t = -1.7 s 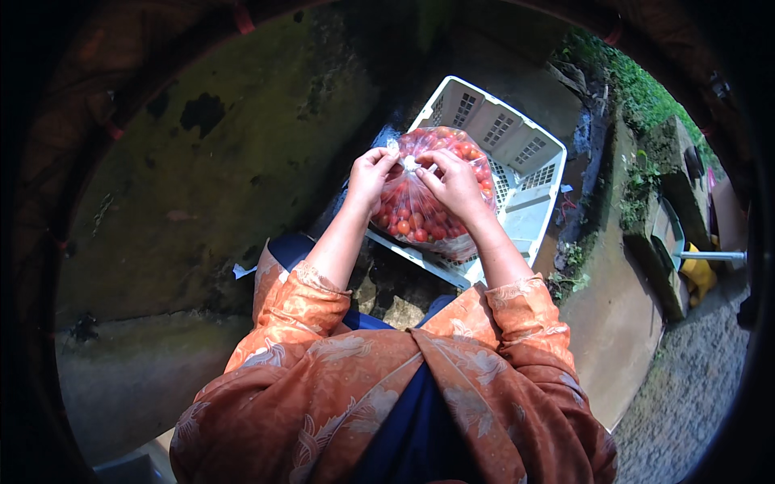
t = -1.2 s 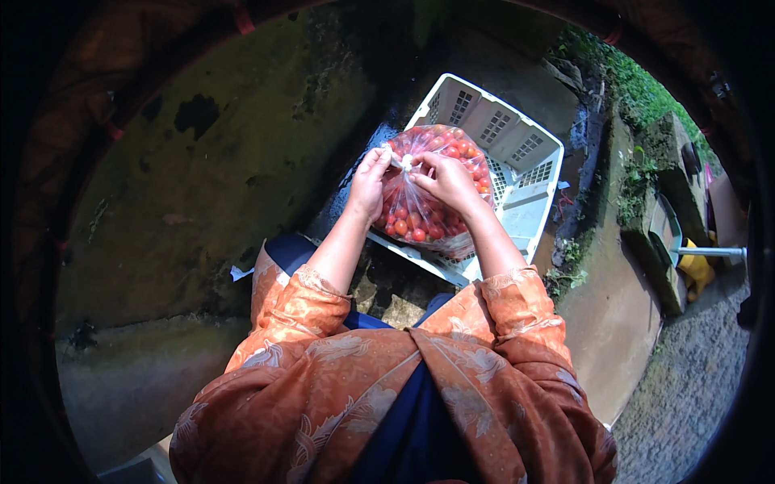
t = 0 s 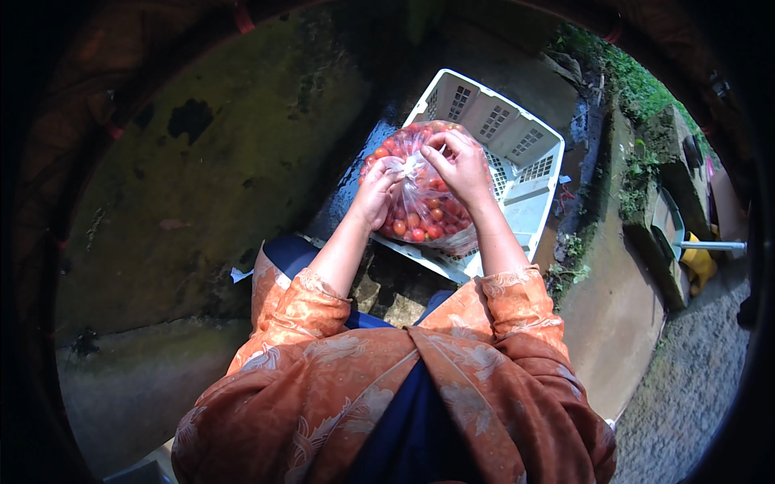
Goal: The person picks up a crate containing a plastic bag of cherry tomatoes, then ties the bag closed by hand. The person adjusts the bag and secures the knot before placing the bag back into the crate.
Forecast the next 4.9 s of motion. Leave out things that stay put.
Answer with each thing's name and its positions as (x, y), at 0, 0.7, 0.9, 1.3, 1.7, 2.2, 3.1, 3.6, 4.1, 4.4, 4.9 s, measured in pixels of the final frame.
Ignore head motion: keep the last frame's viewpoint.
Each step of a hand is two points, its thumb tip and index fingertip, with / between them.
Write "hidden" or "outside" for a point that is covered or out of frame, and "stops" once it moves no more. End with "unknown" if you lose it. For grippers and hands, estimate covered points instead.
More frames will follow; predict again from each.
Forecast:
left hand: (403, 175)/(403, 161) (402, 174)/(402, 164) (394, 182)/(394, 173) (402, 183)/(398, 175) (398, 173)/(392, 168) (397, 167)/(391, 167) (403, 167)/(399, 164) (400, 167)/(393, 163) (396, 168)/(388, 164) (408, 181)/(401, 183) (418, 195)/(407, 196)
right hand: (424, 153)/(431, 146) (415, 180)/(416, 171) (417, 182)/(417, 174) (420, 186)/(419, 177) (417, 184)/(415, 175) (422, 173)/(423, 164) (414, 178)/(414, 169) (415, 168)/(412, 159) (405, 175)/(407, 167) (410, 164)/(410, 159) (413, 160)/(412, 158)

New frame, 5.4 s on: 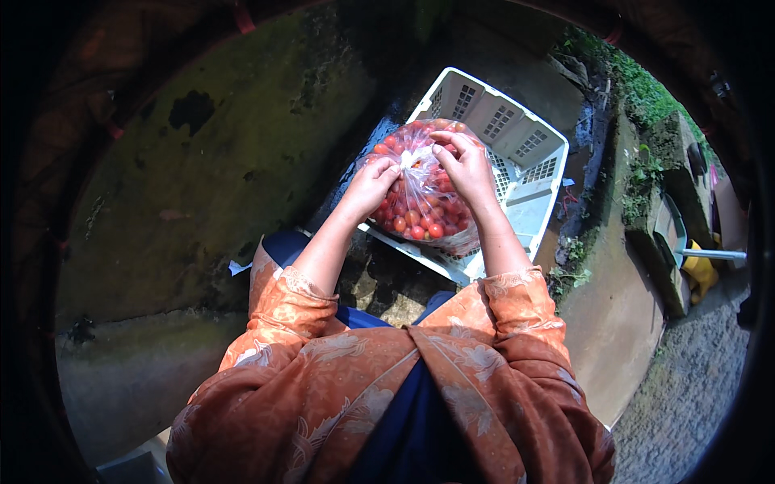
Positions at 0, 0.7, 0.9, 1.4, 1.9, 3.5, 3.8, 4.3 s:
left hand: (398, 167)/(401, 177) (420, 174)/(414, 174) (422, 173)/(418, 179) (420, 181)/(416, 186) (416, 186)/(412, 188) (418, 183)/(424, 177) (416, 180)/(413, 183) (399, 159)/(400, 156)
right hand: (433, 150)/(430, 141) (412, 149)/(418, 156) (412, 139)/(418, 146) (406, 130)/(412, 136) (410, 168)/(420, 175) (422, 165)/(420, 168) (407, 144)/(416, 152) (418, 134)/(415, 132)

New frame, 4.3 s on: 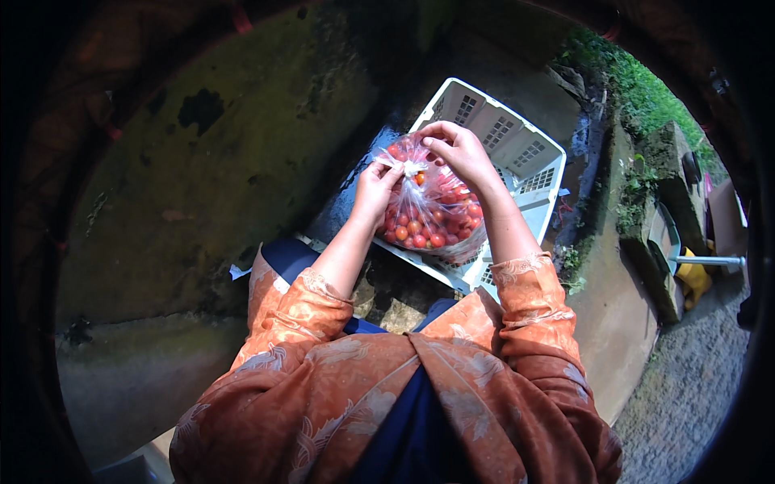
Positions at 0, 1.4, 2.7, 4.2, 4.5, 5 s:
left hand: (402, 167)/(403, 164) (414, 176)/(416, 166) (418, 175)/(416, 164) (422, 179)/(418, 173) (422, 180)/(421, 169) (424, 184)/(425, 180)
right hand: (423, 144)/(419, 141) (443, 159)/(449, 168) (426, 169)/(425, 162) (431, 175)/(424, 165) (429, 169)/(426, 167) (436, 175)/(431, 175)

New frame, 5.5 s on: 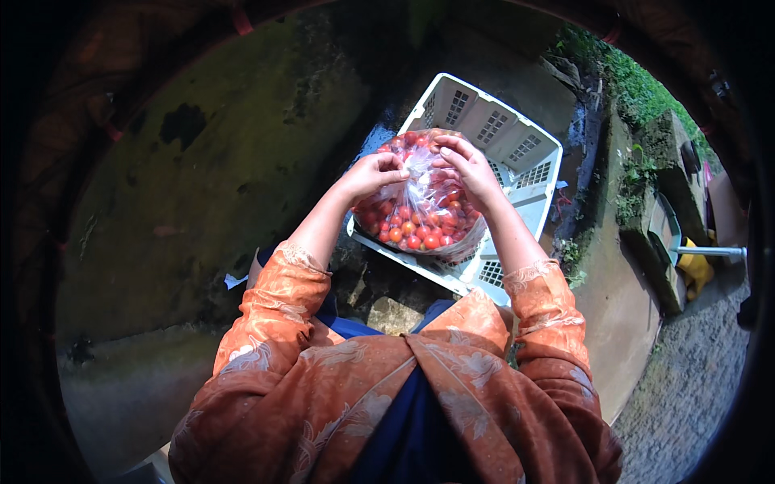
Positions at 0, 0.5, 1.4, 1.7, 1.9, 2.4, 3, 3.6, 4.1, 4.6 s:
left hand: (409, 176)/(405, 174) (403, 170)/(400, 165) (384, 159)/(385, 160) (397, 174)/(391, 169) (393, 173)/(390, 168) (387, 171)/(389, 169) (382, 166)/(382, 158) (392, 172)/(393, 170) (394, 172)/(394, 174) (389, 155)/(396, 143)
right hand: (436, 160)/(432, 150) (411, 174)/(410, 169) (401, 178)/(406, 169) (400, 179)/(407, 170) (402, 179)/(407, 170) (400, 182)/(405, 173) (401, 178)/(406, 170) (403, 179)/(406, 172) (403, 180)/(406, 173) (413, 178)/(414, 168)

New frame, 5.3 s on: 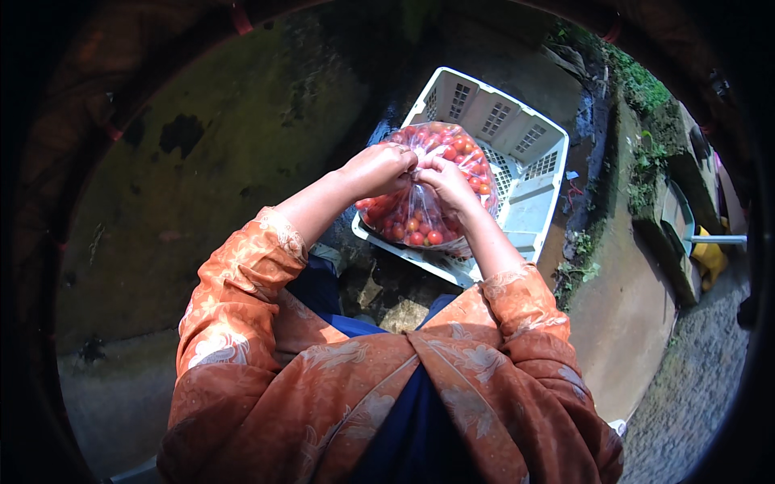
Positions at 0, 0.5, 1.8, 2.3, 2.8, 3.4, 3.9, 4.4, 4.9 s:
left hand: (402, 177)/(406, 168) (400, 176)/(394, 170) (418, 182)/(412, 174) (415, 180)/(409, 165) (412, 180)/(401, 167) (412, 184)/(405, 167) (413, 179)/(404, 169) (407, 176)/(398, 164) (407, 172)/(400, 163)
right hand: (415, 173)/(412, 168) (411, 171)/(409, 166) (430, 174)/(422, 162) (430, 182)/(427, 177) (424, 172)/(419, 168) (424, 182)/(421, 176) (419, 170)/(418, 166) (420, 178)/(420, 172) (413, 168)/(416, 164)

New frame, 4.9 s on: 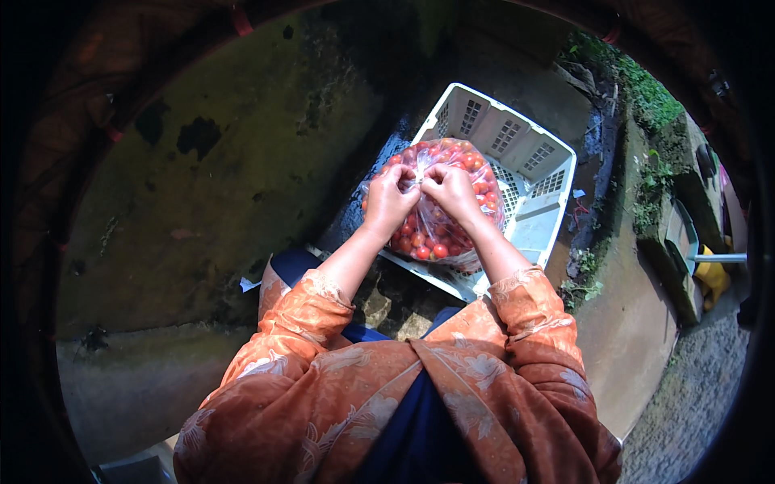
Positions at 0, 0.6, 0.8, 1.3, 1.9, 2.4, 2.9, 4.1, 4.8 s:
left hand: (417, 186)/(410, 176) (416, 188)/(409, 179) (417, 192)/(416, 174) (416, 186)/(408, 178) (413, 184)/(404, 161) (411, 185)/(402, 167) (407, 187)/(396, 177) (407, 191)/(403, 181) (409, 188)/(406, 178)

